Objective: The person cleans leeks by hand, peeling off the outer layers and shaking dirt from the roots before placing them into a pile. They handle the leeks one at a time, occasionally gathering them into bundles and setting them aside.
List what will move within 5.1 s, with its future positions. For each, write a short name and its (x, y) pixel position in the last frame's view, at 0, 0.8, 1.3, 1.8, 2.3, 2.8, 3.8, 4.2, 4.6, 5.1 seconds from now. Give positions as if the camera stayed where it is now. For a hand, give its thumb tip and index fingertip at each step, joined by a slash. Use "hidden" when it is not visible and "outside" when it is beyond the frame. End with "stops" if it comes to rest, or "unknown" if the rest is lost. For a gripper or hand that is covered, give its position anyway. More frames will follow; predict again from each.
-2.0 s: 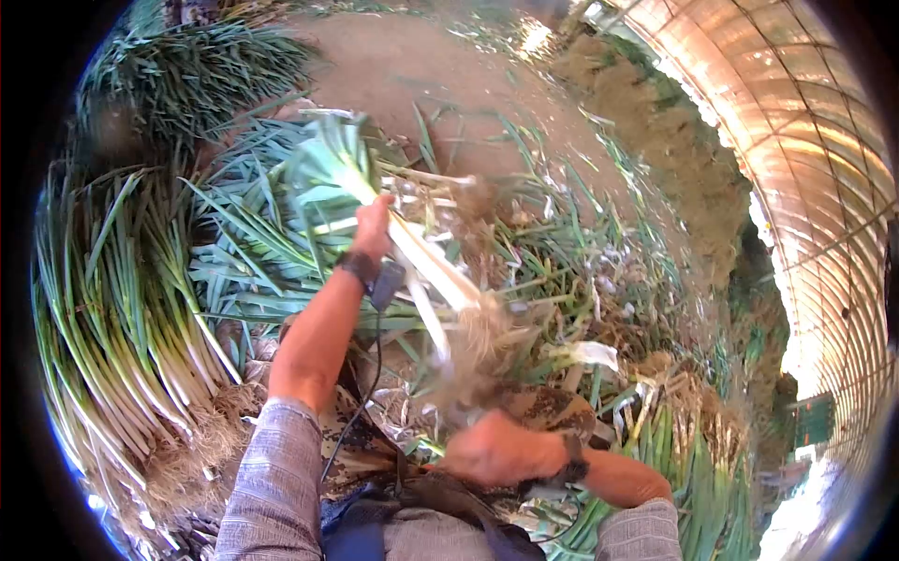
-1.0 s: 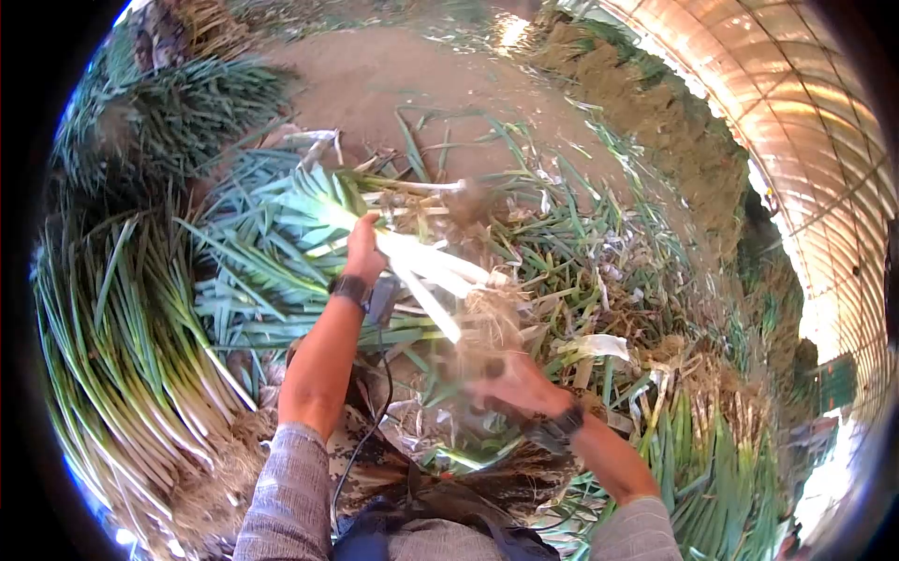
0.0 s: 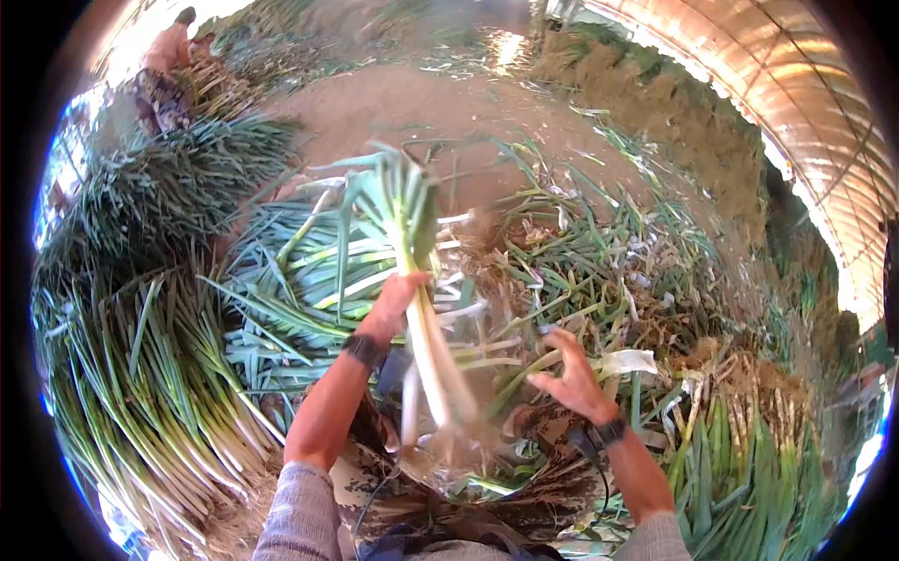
bunch of leeks: (410, 266) (471, 378) (143, 369) (168, 386) (178, 386) (193, 376) (227, 356) stops
single leek: hidden hidden hidden (149, 419) (149, 419) (149, 419) (144, 413) (145, 399) (206, 378) (126, 420)
left hand: (434, 288)/(431, 282) (423, 485)/(417, 445) (184, 422)/(175, 423) (206, 435)/(202, 450) (216, 432)/(203, 440) (227, 417)/(217, 425) (156, 426)/(148, 429) (157, 418)/(160, 420) (211, 429)/(212, 419) (138, 435)/(132, 432)
right hand: (533, 363)/(536, 349) (460, 373)/(447, 359) (380, 405)/(377, 386) (448, 417)/(448, 405) (461, 420)/(458, 409) (471, 428)/(472, 423) (465, 410)/(468, 405) (273, 349)/(268, 332) (242, 345)/(239, 343) (544, 334)/(546, 322)

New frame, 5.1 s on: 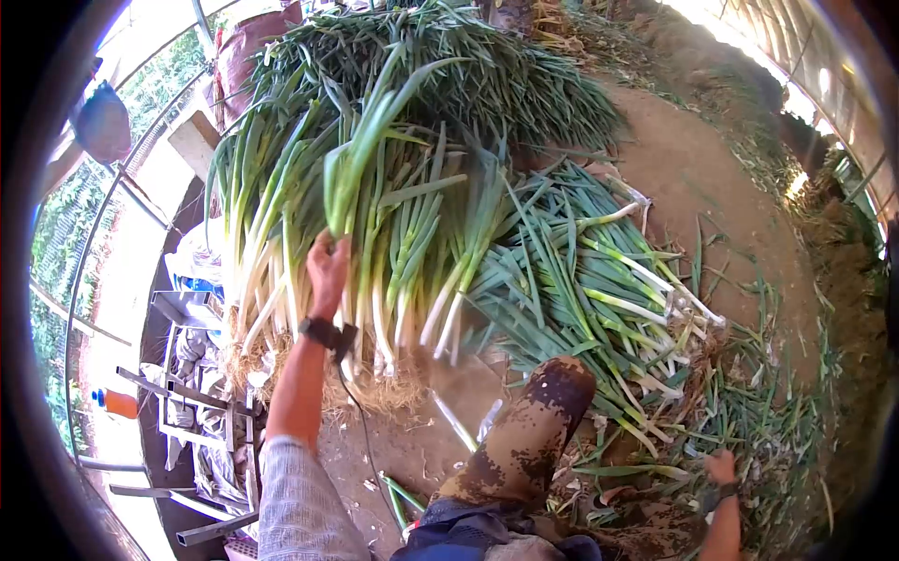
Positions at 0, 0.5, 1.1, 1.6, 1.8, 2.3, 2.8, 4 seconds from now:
single leek: (339, 217) (338, 253) hidden hidden hidden hidden hidden hidden
bunch of leeks: hidden (599, 390) (599, 390) (615, 405) (607, 410) (688, 392) (767, 457) (700, 314)
left hand: (343, 242)/(335, 232) (373, 273)/(357, 260) (660, 339)/(659, 347) (670, 364)/(667, 372) (668, 374)/(667, 380) (681, 402)/(673, 408) (734, 473)/(725, 474) (716, 268)/(716, 274)
right hand: (706, 456)/(712, 448) (665, 435)/(667, 431) (631, 401)/(634, 397) (646, 434)/(646, 419) (637, 430)/(637, 422) (719, 431)/(719, 424) (789, 501)/(791, 496) (729, 536)/(737, 528)

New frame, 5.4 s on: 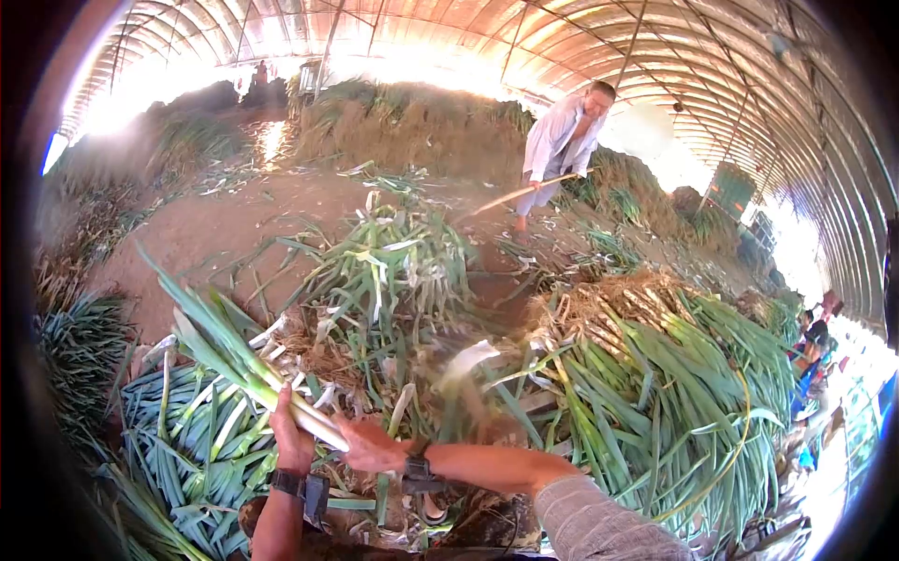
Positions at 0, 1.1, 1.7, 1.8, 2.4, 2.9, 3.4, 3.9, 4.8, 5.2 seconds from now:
bunch of leeks: (274, 393) (237, 407) (299, 451) (324, 468) (279, 502) outside outside stops
bunch of unpeeled leeks: hidden hidden hidden hidden hidden (186, 405) (186, 405) (184, 389) (199, 407) (195, 367)
left hand: (284, 382)/(292, 385) (234, 389)/(241, 393) (308, 455)/(312, 455) (332, 480)/(331, 477) outside/(305, 557) outside outside (214, 447)/(222, 445) (249, 437)/(258, 437) (274, 439)/(281, 440)
right hand: (340, 451)/(335, 420) (322, 462)/(316, 447) (320, 418)/(315, 416) (313, 422)/(308, 425) (262, 468)/(248, 446) (314, 489)/(307, 478) (316, 430)/(314, 421) (244, 374)/(223, 353) (247, 408)/(240, 395) (279, 305)/(267, 293)

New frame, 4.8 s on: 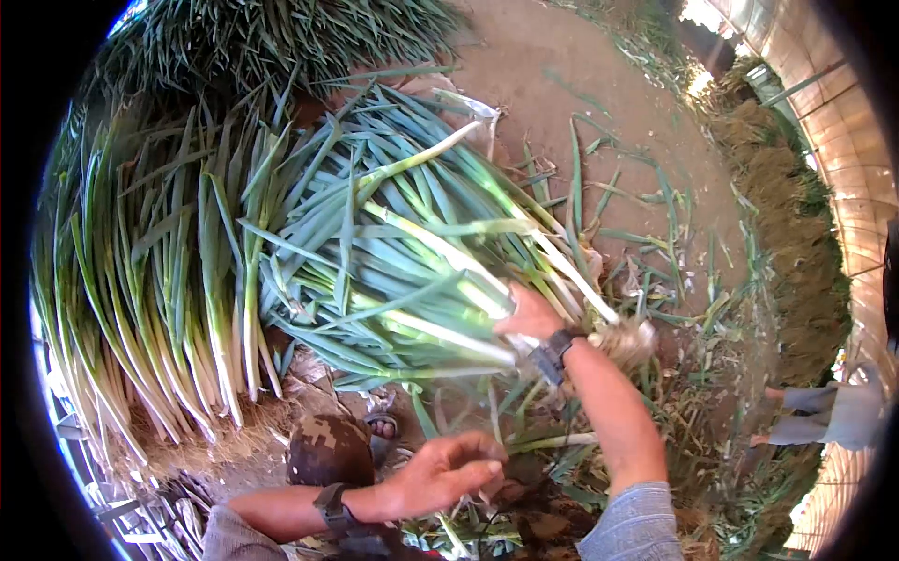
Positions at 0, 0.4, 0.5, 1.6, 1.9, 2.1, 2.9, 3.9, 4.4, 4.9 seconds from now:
bunch of unpeeled leeks: (457, 262) (565, 311) (567, 368) (612, 498) (517, 466) (533, 500) (462, 392) (477, 365) stops
thick single leek: hidden hidden hidden hidden hidden hidden hidden (390, 393) (411, 425) (492, 454)
left hand: (496, 463)/(501, 462) (512, 485)/(513, 480) (511, 490)/(510, 483) (633, 481)/(635, 469) (524, 463)/(531, 460) (546, 493)/(557, 485) (493, 411)/(488, 402) (275, 226)/(379, 234) (384, 269)/(415, 238) (514, 329)/(499, 351)
right hand: (501, 318)/(508, 290) (701, 365)/(707, 331) (709, 402)/(713, 373) (582, 555)/(623, 536) outside/(564, 538) outside/(513, 546) (470, 487)/(466, 477) (652, 535)/(658, 525) (497, 556)/(501, 538) outside

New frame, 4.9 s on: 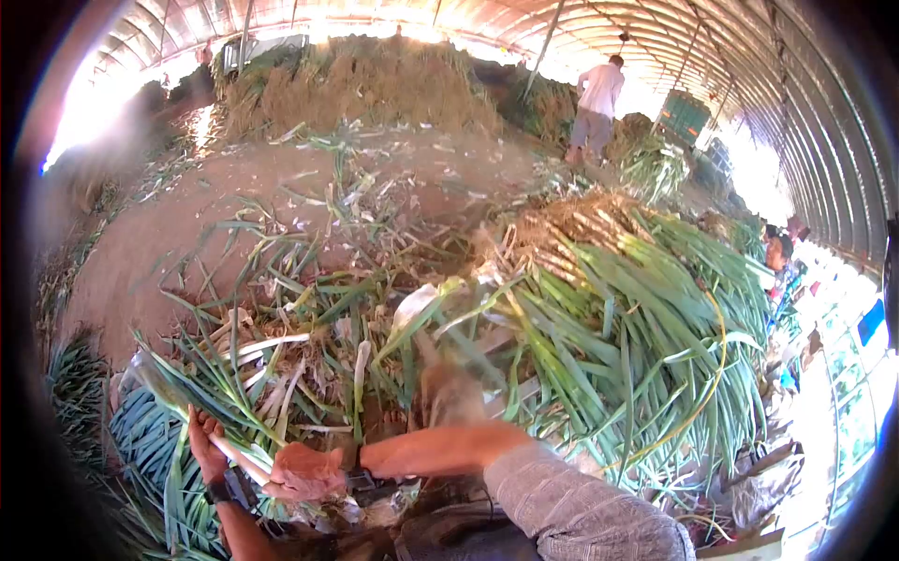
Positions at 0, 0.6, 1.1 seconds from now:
bunch of unpeeled leeks: (246, 421) (246, 421) (255, 445)
thick single leek: (214, 438) (160, 465) (156, 460)
left hand: (185, 402)/(193, 415) (160, 446)/(169, 462) (160, 449)/(168, 458)
right hand: (282, 495)/(304, 486) (299, 418)/(301, 414) (288, 467)/(286, 462)

